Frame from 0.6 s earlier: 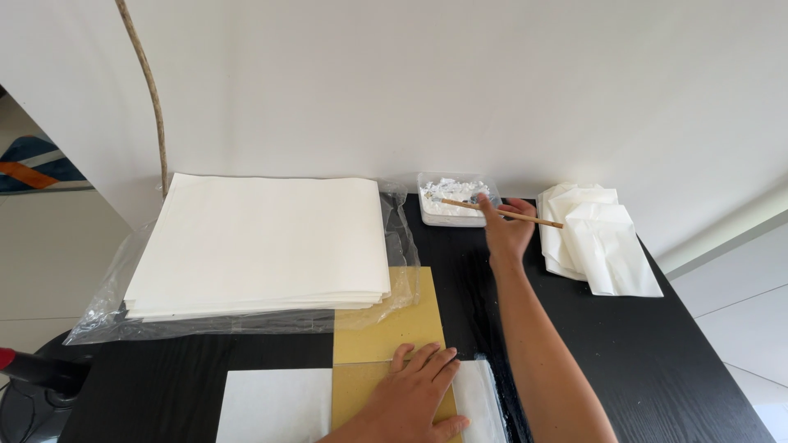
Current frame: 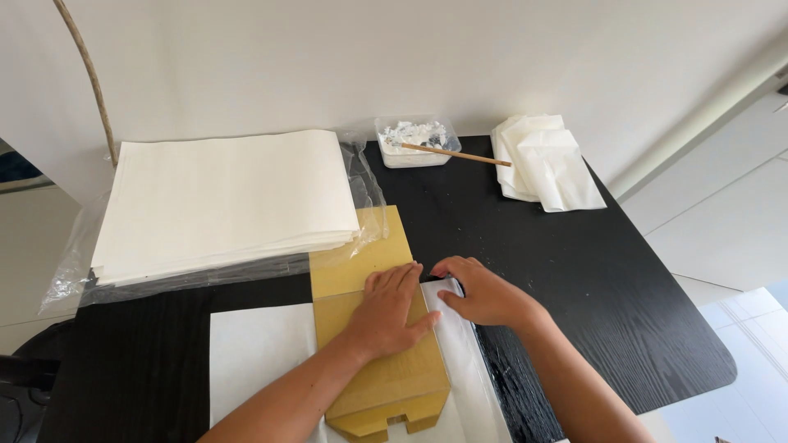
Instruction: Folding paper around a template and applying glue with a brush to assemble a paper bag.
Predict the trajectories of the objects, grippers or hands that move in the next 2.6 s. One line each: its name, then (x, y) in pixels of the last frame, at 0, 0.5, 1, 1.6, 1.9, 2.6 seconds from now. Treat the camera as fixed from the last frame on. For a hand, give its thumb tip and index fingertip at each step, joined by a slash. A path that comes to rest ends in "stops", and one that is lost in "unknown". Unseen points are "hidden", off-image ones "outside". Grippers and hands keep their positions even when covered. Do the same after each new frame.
left hand: (440, 316)/(423, 270) (431, 321)/(426, 275) (427, 319)/(424, 268) (428, 310)/(422, 263) (438, 297)/(435, 257) outside/(209, 412)
right hand: (440, 293)/(434, 274) (425, 306)/(429, 280) (428, 300)/(442, 258) (456, 290)/(464, 284) (507, 329)/(464, 328) (528, 351)/(474, 343)

